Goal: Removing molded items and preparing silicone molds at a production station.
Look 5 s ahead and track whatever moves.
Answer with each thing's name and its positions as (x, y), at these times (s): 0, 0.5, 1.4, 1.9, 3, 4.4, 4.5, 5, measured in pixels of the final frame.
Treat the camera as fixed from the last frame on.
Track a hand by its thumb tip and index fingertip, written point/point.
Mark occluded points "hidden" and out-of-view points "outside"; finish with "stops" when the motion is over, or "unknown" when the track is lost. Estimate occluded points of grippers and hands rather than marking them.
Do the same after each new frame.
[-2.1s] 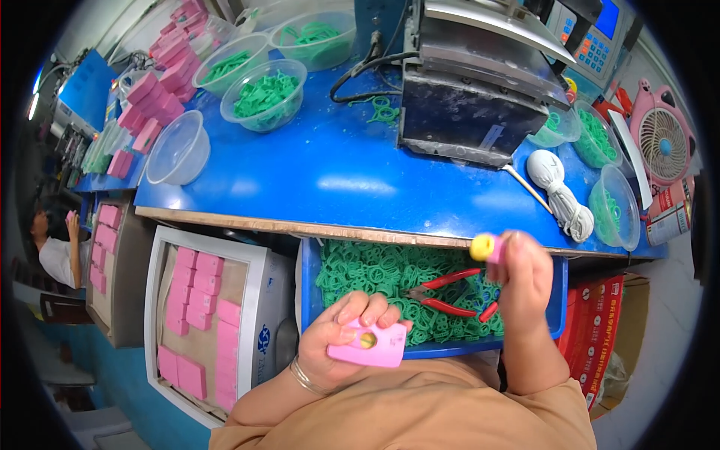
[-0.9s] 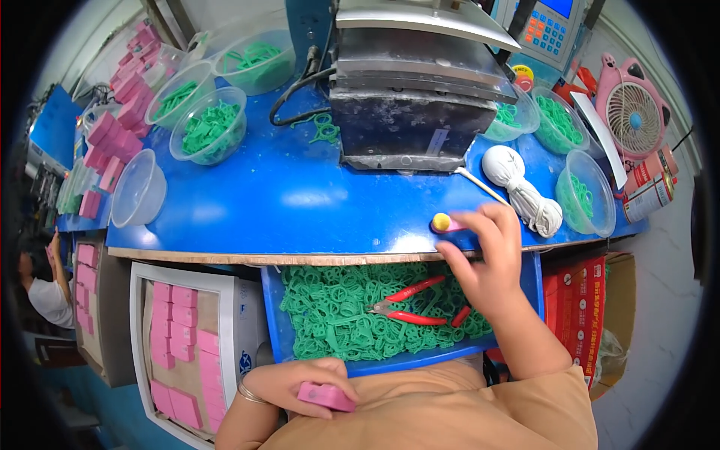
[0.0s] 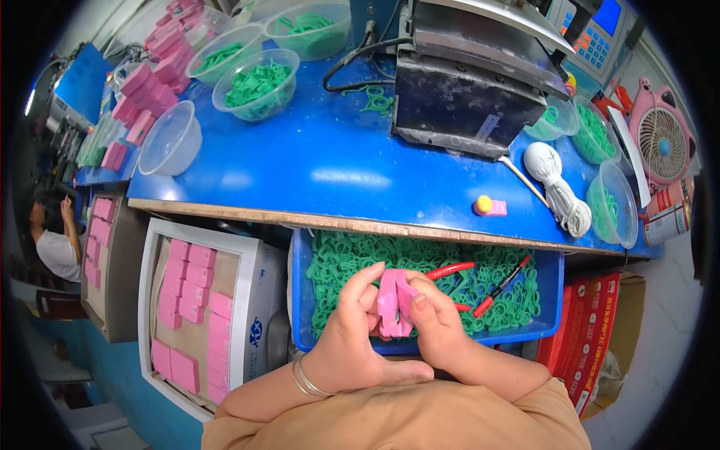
pink hinged silicone mold: (395, 303) (398, 307) (332, 302) (343, 308) (346, 320) (372, 380) (373, 379) (376, 363)
green molded ring: hidden hidden (316, 286) (334, 300) (352, 307) (403, 323) (402, 327) (391, 327)
left hand: (429, 373)/(384, 261) (390, 320)/(376, 270) (246, 285)/(341, 247) (299, 252)/(358, 243) (309, 262)/(357, 255) (381, 352)/(386, 334) (385, 357)/(383, 301) (379, 344)/(376, 333)
right hand: (411, 300)/(383, 295) (432, 305)/(423, 302) (407, 325)/(394, 327) (377, 355)/(392, 326) (382, 308)/(379, 306) (396, 336)/(392, 312) (396, 342)/(390, 320) (398, 331)/(397, 310)

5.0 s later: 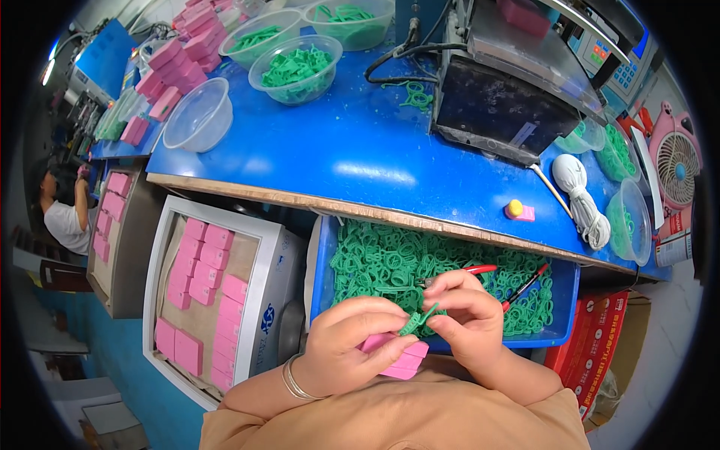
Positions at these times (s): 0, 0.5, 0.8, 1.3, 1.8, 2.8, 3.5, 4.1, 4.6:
pink hinged silicone mold: (399, 357) (378, 375) (382, 331) (390, 315) (402, 351) (428, 353) (430, 340) (419, 342) (422, 347)
small pink insert with yellow plug: (519, 210) (519, 210) (514, 230) (428, 360) (450, 289) (466, 290) (457, 277) (441, 278) (445, 284)
left hand: (403, 338)/(403, 326) (376, 396)/(400, 357) (383, 358)/(390, 311) (369, 257)/(411, 276) (401, 285)/(439, 329) (422, 327)/(408, 299) (411, 320)/(425, 308) (406, 321)/(415, 306) (412, 330)/(422, 310)
right hand: (422, 327)/(425, 305) (502, 243)/(518, 215) (518, 230)/(524, 228) (431, 356)/(426, 328) (421, 327)/(432, 316) (446, 315)/(448, 306) (446, 299)/(447, 300) (430, 301)/(431, 299) (431, 308)/(433, 303)

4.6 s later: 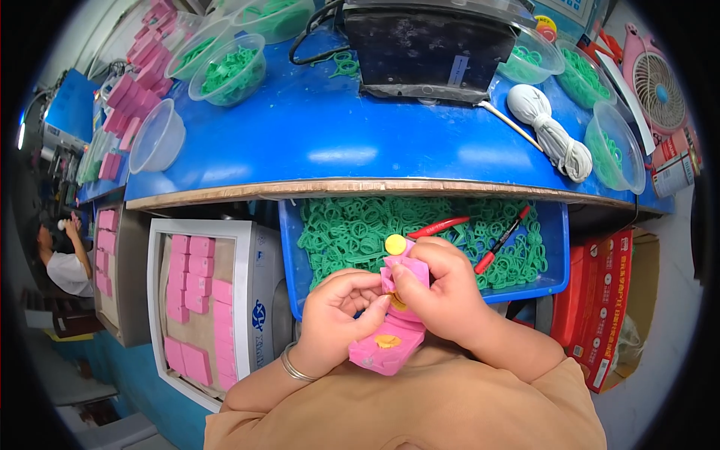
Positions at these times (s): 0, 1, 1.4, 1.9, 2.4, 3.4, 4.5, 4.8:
pink hinged silicone mold: (394, 318) (395, 321) (390, 325) (388, 325) (399, 319) (392, 301) (402, 312) (407, 324)
small pink insert with yellow plug: (397, 245) (394, 252) (401, 258) (399, 257) (422, 222) (401, 245) (404, 247) (415, 248)
left hand: (381, 302)/(387, 279) (376, 294)/(373, 272) (366, 296)/(364, 282) (365, 298)/(359, 282) (405, 320)/(414, 303) (397, 310)/(403, 292) (404, 311)/(412, 304) (408, 321)/(412, 308)
right hand: (393, 275)/(396, 269) (389, 275)/(394, 277) (393, 289)/(402, 287) (392, 290)/(402, 291) (409, 281)/(412, 263) (400, 282)/(403, 281) (403, 293)/(402, 278) (406, 303)/(408, 279)

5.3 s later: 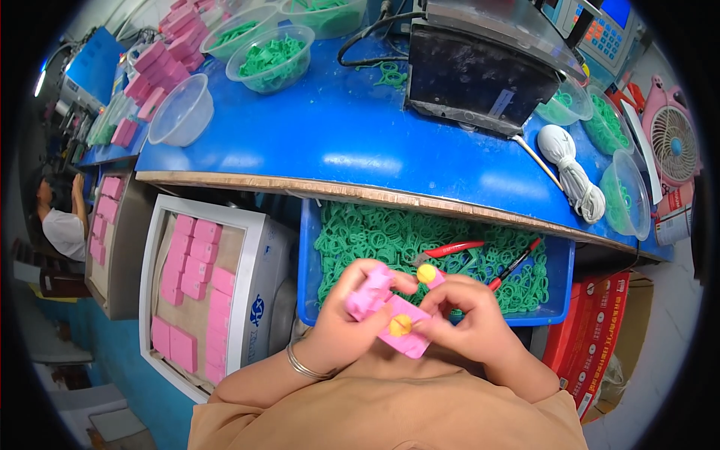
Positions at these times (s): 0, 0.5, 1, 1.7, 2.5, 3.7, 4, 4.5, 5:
pink hinged silicone mold: (388, 313) (358, 304) (358, 315) (372, 308) (370, 301) (397, 309) (397, 311) (401, 306) (397, 297)
small pink insert with yellow plug: (430, 276) (472, 202) (459, 170) stops
white cloth powder bag: (570, 172) (570, 172) (570, 172) (485, 175) (463, 287) (551, 178) stops
left hand: (391, 302)/(394, 279) (328, 255)/(358, 281) (326, 256)/(362, 295) (346, 243)/(403, 271) (350, 231)/(405, 248) (392, 302)/(385, 269) (399, 306)/(397, 281) (385, 301)/(379, 285) (390, 292)/(379, 284)
right hand: (416, 328)/(425, 313) (464, 219)/(485, 216) (508, 167)/(528, 151) (493, 205)/(482, 169) (452, 329)/(443, 320) (408, 300)/(414, 279) (412, 295)/(420, 273) (410, 306)/(407, 291) (437, 287)/(454, 285)

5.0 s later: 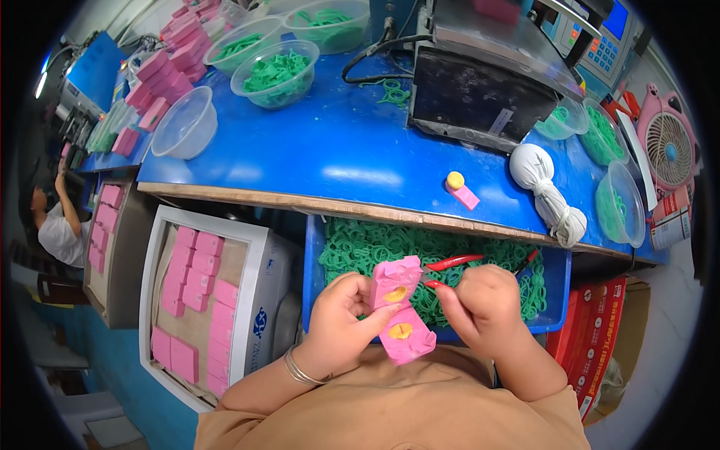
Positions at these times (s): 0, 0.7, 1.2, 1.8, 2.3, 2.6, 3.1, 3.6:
pink hinged silicone mold: (401, 309) (397, 307) (401, 320) (401, 310) (406, 322) (412, 350) (411, 343) (415, 324)
small pink insert with yellow plug: (460, 188) (460, 188) (460, 188) (405, 306) (406, 310) hidden hidden hidden
left hand: (394, 306)/(383, 298) (396, 309)/(396, 284) (398, 315)/(396, 283) (383, 316)/(391, 296) (391, 321)/(400, 295) (400, 343)/(409, 321) (414, 343)/(410, 318) (408, 321)/(405, 298)
right hand: (439, 299)/(456, 298) (491, 245)/(499, 268) (468, 202)/(482, 176) (431, 317)/(431, 301) (396, 330)/(416, 298) (407, 310)/(424, 311) (415, 285)/(418, 299) (416, 312)/(411, 292)

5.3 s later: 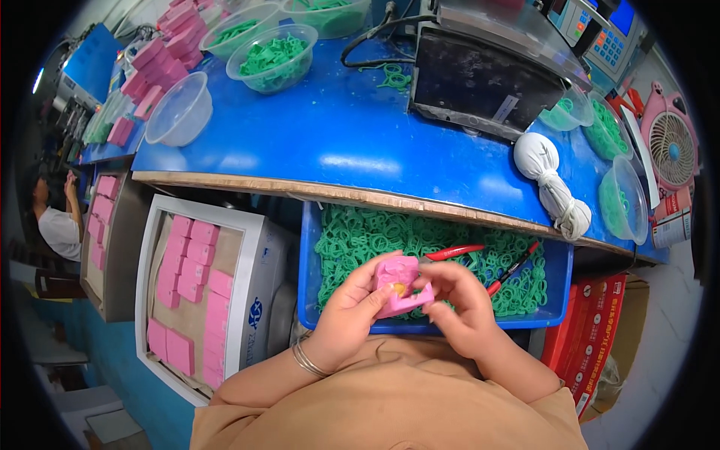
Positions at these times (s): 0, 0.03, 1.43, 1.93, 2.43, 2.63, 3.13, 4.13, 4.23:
pink hinged silicone mold: (401, 286) (400, 286) (419, 291) (351, 172) (346, 138) (399, 174) (396, 210) (541, 48) (530, 33)
clear plastic plate: (501, 22) (501, 22) (501, 22) (501, 22) (490, 195) (419, 251) (397, 260) (553, 145) (546, 114)
pink silicone mold block: outside outside outside outside (497, 113) (445, 112) (326, 125) stops
left hand: (391, 292)/(402, 256) (389, 290)/(398, 253) (413, 322)/(402, 252) (357, 216)/(349, 134) (397, 207)/(299, 63) (421, 238)/(385, 90) (405, 265)/(391, 177) (286, 222)/(273, 265) (280, 228)/(280, 269)
right hand: (416, 304)/(423, 277) (414, 310)/(419, 284) (416, 284)/(397, 266) (571, 67)/(511, 68) (526, 273)/(483, 200) (456, 308)/(416, 253) (421, 328)/(392, 273) (605, 243)/(537, 157) (613, 186)/(534, 116)

